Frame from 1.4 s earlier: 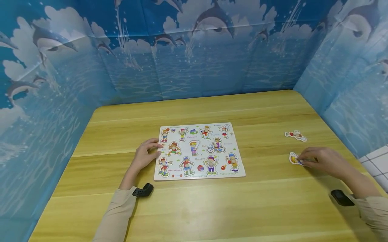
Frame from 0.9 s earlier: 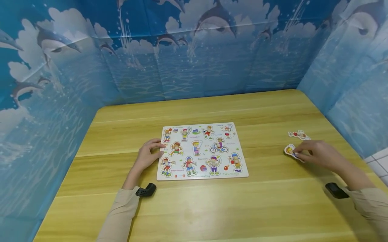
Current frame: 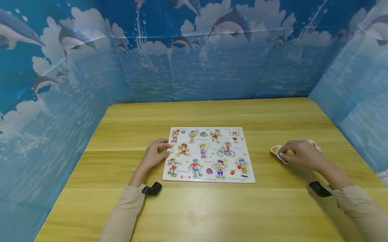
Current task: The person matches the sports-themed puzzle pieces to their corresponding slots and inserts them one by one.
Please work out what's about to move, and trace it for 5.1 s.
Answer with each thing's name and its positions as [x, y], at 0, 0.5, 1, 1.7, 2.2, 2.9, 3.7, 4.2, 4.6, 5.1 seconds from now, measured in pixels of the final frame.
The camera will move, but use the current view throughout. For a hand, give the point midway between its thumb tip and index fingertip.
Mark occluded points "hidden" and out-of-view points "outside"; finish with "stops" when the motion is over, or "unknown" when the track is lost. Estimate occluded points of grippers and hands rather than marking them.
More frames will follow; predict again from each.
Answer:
puzzle piece of a blond child in purple: [279, 153] [268, 149] [259, 147] [249, 146] [241, 147] [222, 150] [208, 152] [204, 151] stops
right hand: [286, 156] [274, 150] [265, 149] [255, 147] [245, 147] [225, 149] [215, 152] [210, 151] stops

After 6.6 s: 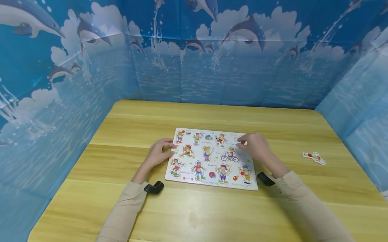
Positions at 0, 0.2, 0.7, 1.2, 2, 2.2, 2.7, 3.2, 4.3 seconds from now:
right hand: [243, 143] [251, 143] [266, 142] [281, 140] [301, 144] [306, 146] [315, 151] [321, 158] [316, 159]

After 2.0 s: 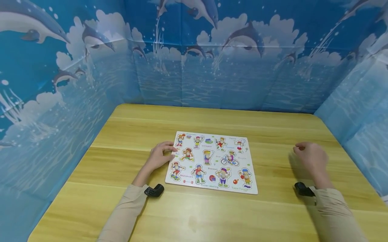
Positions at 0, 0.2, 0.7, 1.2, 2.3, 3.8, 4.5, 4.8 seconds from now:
puzzle piece of an athlete in red and white: [313, 161] [313, 161] [313, 161] [313, 161] [308, 160] [277, 149] [265, 146] [261, 147]
right hand: [300, 148] [305, 150] [314, 154] [321, 162] [316, 162] [283, 147] [272, 145] [268, 144]

